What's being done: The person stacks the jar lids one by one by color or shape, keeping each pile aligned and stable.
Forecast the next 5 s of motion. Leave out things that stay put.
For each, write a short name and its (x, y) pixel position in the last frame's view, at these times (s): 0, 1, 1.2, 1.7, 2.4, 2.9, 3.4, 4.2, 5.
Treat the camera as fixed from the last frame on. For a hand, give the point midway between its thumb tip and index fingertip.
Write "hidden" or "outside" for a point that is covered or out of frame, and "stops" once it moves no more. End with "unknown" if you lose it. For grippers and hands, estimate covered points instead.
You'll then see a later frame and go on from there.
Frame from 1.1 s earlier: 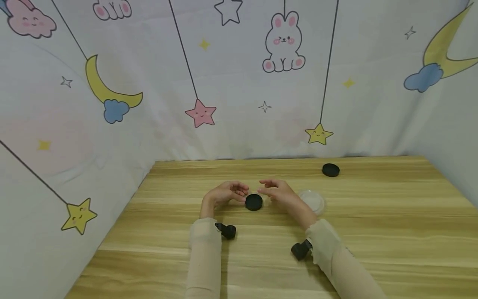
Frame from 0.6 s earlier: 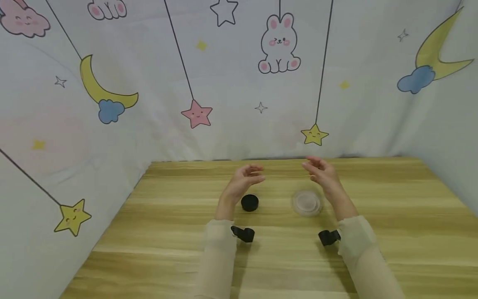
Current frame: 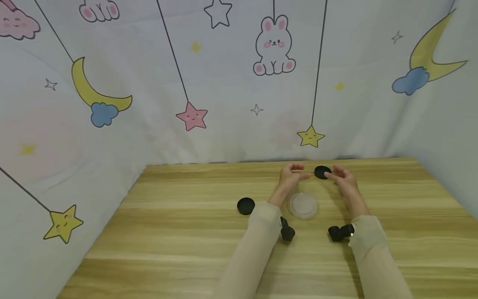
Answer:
black jar lid: (323, 172) (318, 175) (318, 175) (316, 170) (306, 154) (291, 154) (270, 165) (252, 184) (244, 200)
left hand: (302, 170) (306, 174) (306, 175) (304, 169) (294, 153) (278, 154) (258, 165) (241, 184) (237, 200)
right hand: (324, 167) (316, 173) (314, 174) (312, 169) (304, 153) (287, 153) (266, 165) (249, 183) (241, 198)

